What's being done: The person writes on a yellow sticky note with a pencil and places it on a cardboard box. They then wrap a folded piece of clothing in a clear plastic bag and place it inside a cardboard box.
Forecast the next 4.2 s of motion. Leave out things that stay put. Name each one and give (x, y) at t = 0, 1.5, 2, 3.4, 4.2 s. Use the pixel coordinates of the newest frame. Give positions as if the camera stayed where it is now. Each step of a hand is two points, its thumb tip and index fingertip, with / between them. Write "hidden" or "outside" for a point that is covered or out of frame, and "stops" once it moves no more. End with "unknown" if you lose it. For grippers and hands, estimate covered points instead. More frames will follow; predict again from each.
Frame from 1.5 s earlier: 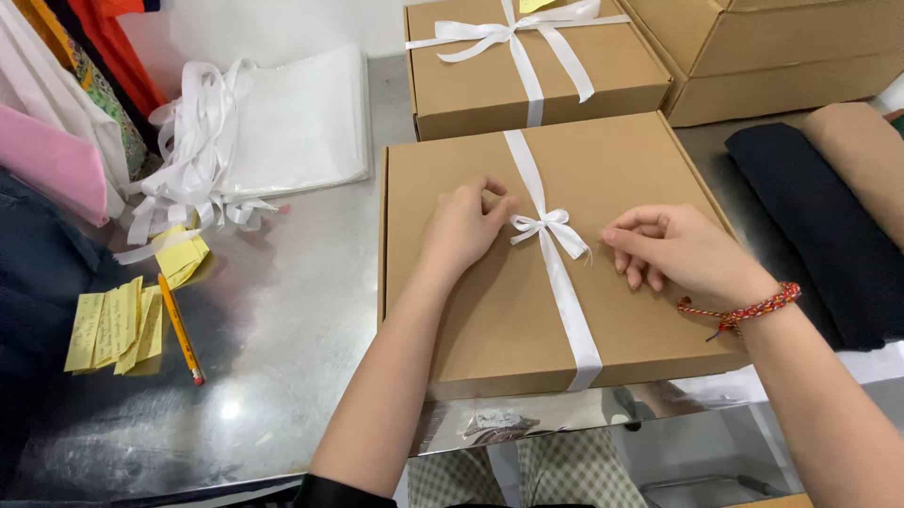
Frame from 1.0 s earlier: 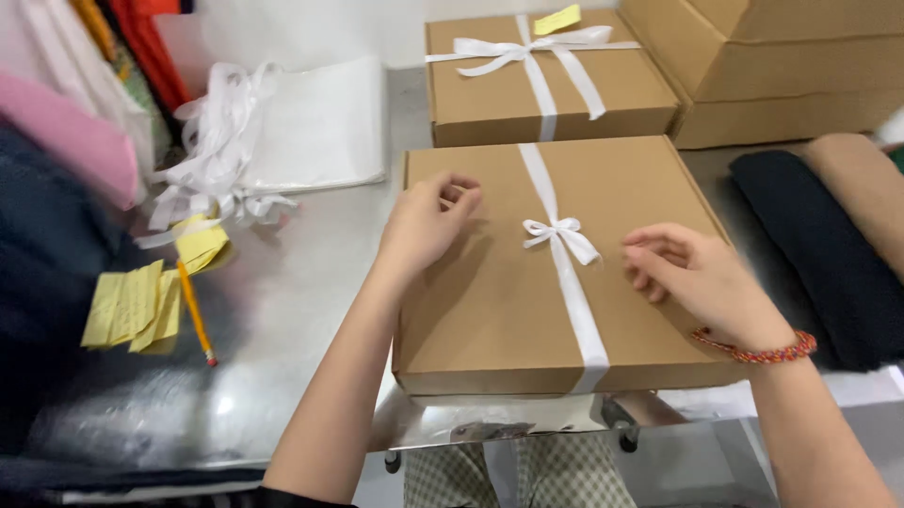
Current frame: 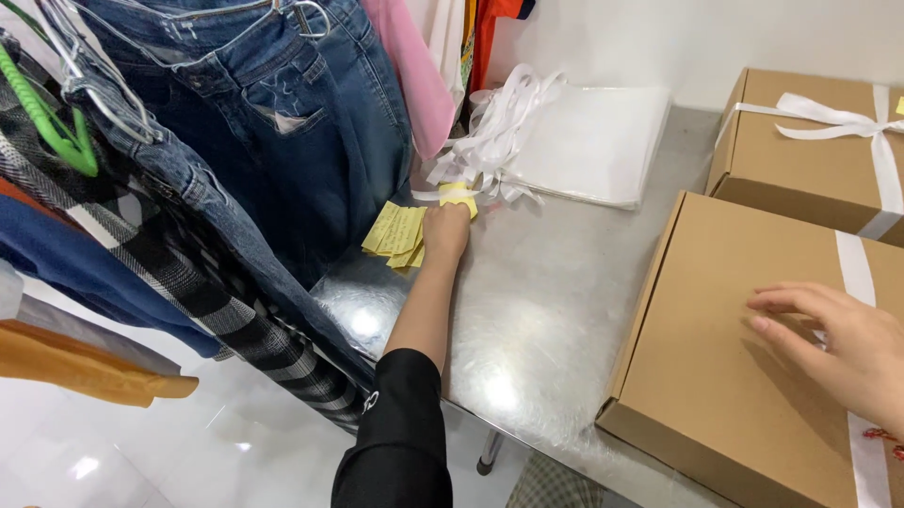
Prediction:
yellow sticky note with two-line message: hidden hidden (470, 168) (710, 255) (706, 262)
small curled stack of written yellow notes: (458, 199) (485, 219) (485, 219) (473, 206) (470, 215)
left hand: (455, 216)/(460, 221) (456, 200)/(460, 200) (453, 186)/(450, 180) (457, 211)/(452, 211) (444, 251)/(429, 245)
right hand: (758, 324)/(750, 308) (757, 323)/(745, 320) (750, 293)/(735, 290) (746, 237)/(724, 241) (739, 240)/(723, 243)

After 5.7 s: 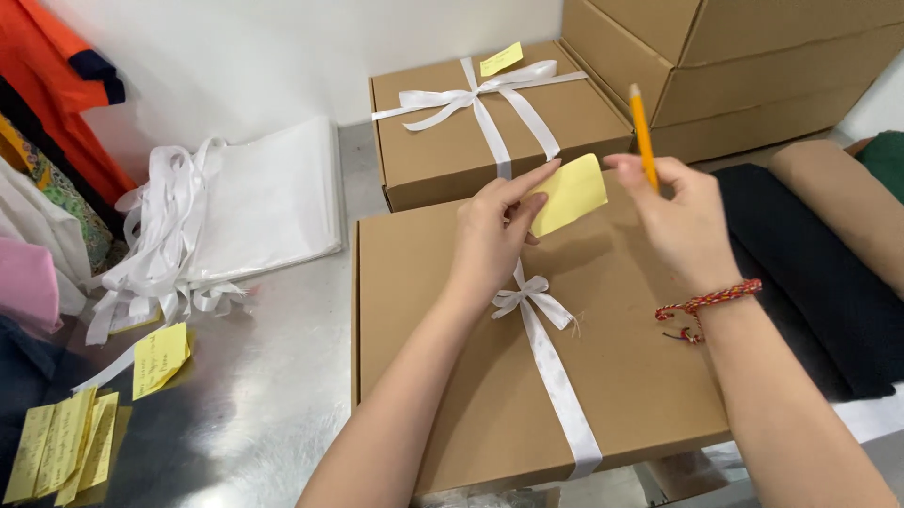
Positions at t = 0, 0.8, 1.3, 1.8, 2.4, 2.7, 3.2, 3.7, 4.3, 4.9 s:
yellow pencil: (644, 144) (631, 183) (719, 146) (672, 185) (694, 177) (680, 190) (643, 171) stops
yellow sticky note with two-line message: (568, 195) (595, 235) (597, 247) (604, 266) (606, 267) (589, 258) (582, 261) stops
left hand: (538, 198)/(554, 163) (562, 250)/(564, 225) (553, 256)/(565, 246) (558, 259)/(570, 249) (590, 285)/(565, 256) (577, 274)/(547, 249) (576, 273)/(545, 253) (575, 284)/(546, 254) stops
right hand: (621, 163)/(610, 163) (609, 216)/(622, 214) (739, 123)/(715, 82) (610, 193)/(627, 198) (611, 209)/(616, 213) (573, 233)/(573, 225) (568, 232)/(562, 234) stops

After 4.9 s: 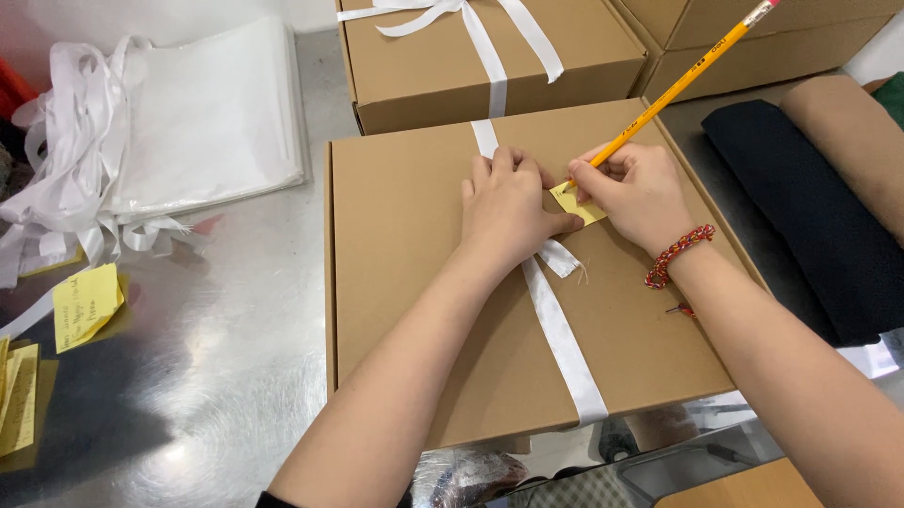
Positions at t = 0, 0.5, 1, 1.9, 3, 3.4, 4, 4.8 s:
yellow pencil: (672, 93) (674, 89) (685, 89) (689, 96) (688, 96) (693, 98) (687, 107) (682, 106)
right hand: (571, 171)/(564, 176) (577, 174)/(570, 179) (585, 166)/(581, 176) (594, 167)/(589, 181) (601, 166)/(598, 173) (603, 161)/(597, 176) (572, 184)/(561, 176) (572, 185)/(566, 179)

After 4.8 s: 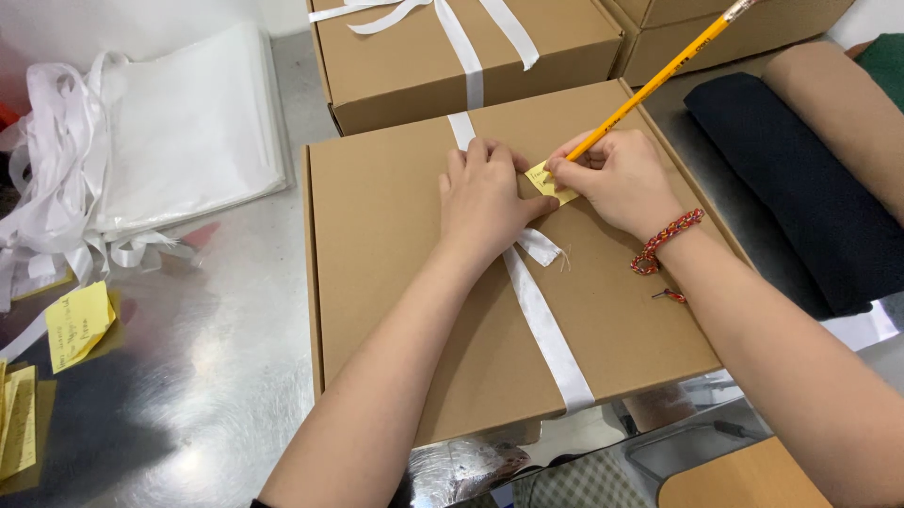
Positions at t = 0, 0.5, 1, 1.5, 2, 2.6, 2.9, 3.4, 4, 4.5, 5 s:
yellow pencil: (654, 85) (744, 78) (768, 83) (787, 67) (668, 77) (668, 77) (669, 75) (675, 72) stops
yellow sticky note with two-line message: (561, 179) (572, 170) (577, 166) (571, 159) (564, 173) stops
left hand: (555, 207)/(520, 176) (552, 208)/(520, 172) (548, 202)/(533, 156) (544, 197)/(527, 161) (554, 206)/(522, 172) stops
right hand: (551, 173)/(545, 167) (620, 106)/(611, 107) (664, 77)/(656, 74) (655, 80)/(647, 75) (563, 164)/(554, 153) (566, 166)/(558, 156) (567, 163)/(560, 158) (570, 160)/(565, 152) (577, 159)/(571, 151) (580, 155)/(573, 146) (582, 154)/(577, 145)

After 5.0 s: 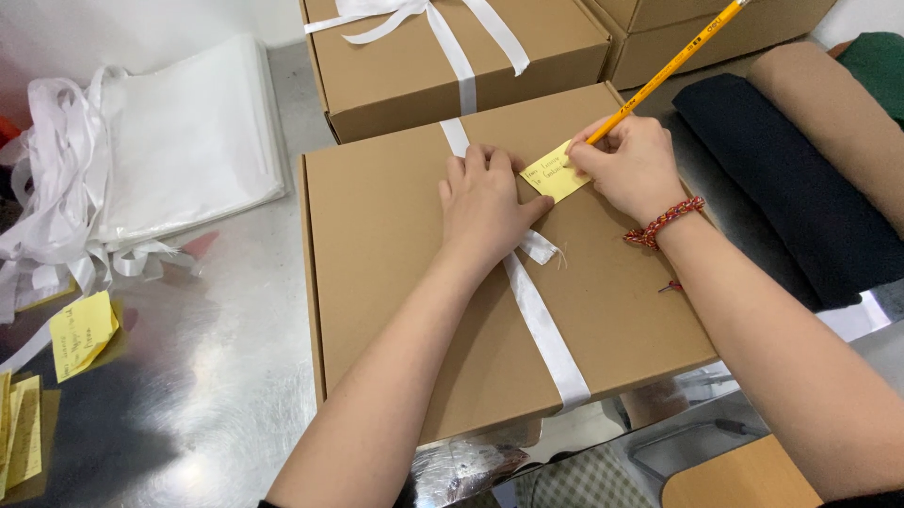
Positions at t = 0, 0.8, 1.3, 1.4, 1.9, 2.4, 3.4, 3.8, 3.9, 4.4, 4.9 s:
yellow pencil: (664, 73) (667, 165) (635, 177) (633, 172) (628, 173) (699, 149) (674, 157) (670, 153) (662, 152) (642, 166) (441, 214)
yellow sticky note with two-line message: (557, 174) (563, 153) (553, 136) (552, 135) (551, 142) (544, 155) (557, 185) (572, 191) (582, 188) (468, 54) (20, 278)
blank yellow sticky note pad: hidden hidden hidden hidden hidden hidden hidden hidden hidden (540, 165) (523, 159)
left hand: (549, 207)/(517, 175) (529, 185)/(520, 141) (512, 148)/(530, 101) (511, 144)/(530, 98) (508, 144)/(531, 99) (533, 149)/(529, 137) (549, 166)/(546, 165) (565, 152)/(557, 160) (573, 147)/(565, 154) (425, 52)/(426, 61) (16, 309)/outside
right hand: (574, 155)/(570, 145) (587, 110)/(568, 94) (574, 119)/(570, 88) (574, 118)/(571, 90) (567, 121)/(578, 106) (575, 106)/(571, 116) (551, 155)/(552, 143) (555, 165)/(552, 156) (558, 173)/(554, 162) (546, 142)/(548, 143) (499, 129)/(506, 140)

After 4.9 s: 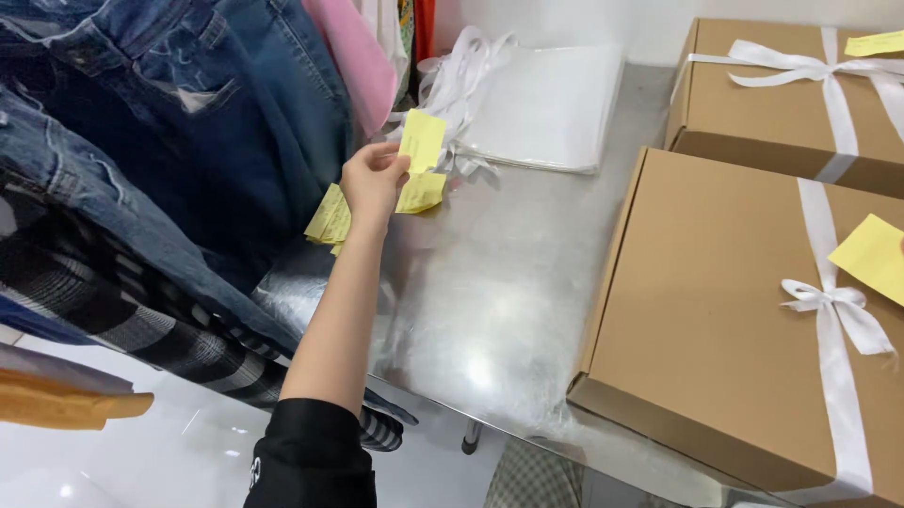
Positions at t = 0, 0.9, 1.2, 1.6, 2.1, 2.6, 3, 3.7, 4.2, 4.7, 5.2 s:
yellow pencil: (764, 255) (477, 183) (415, 208) (435, 211) (427, 225) stops
yellow sticky note with two-line message: (420, 143) (421, 187) (349, 239) (374, 229) (694, 166) outside (901, 249) (892, 240) (881, 243) (863, 260) (885, 252)
blank yellow sticky note pad: (873, 257) (464, 208) (412, 231) stops
left hand: (407, 159)/(396, 144) (392, 178)/(397, 181) (320, 237)/(327, 240) (346, 222)/(349, 225) (672, 146)/(661, 144) (869, 228)/(892, 187) (831, 253)/(870, 227) (791, 231)/(818, 242) (787, 220)/(805, 236) (779, 255)/(786, 266) (773, 265)/(800, 262)
right hand: (855, 218)/(848, 233) (460, 181)/(451, 175) (428, 209)/(438, 194) (442, 224)/(458, 207) (734, 150)/(735, 165) outside outside outside outside (896, 266)/outside (862, 285)/(833, 258)

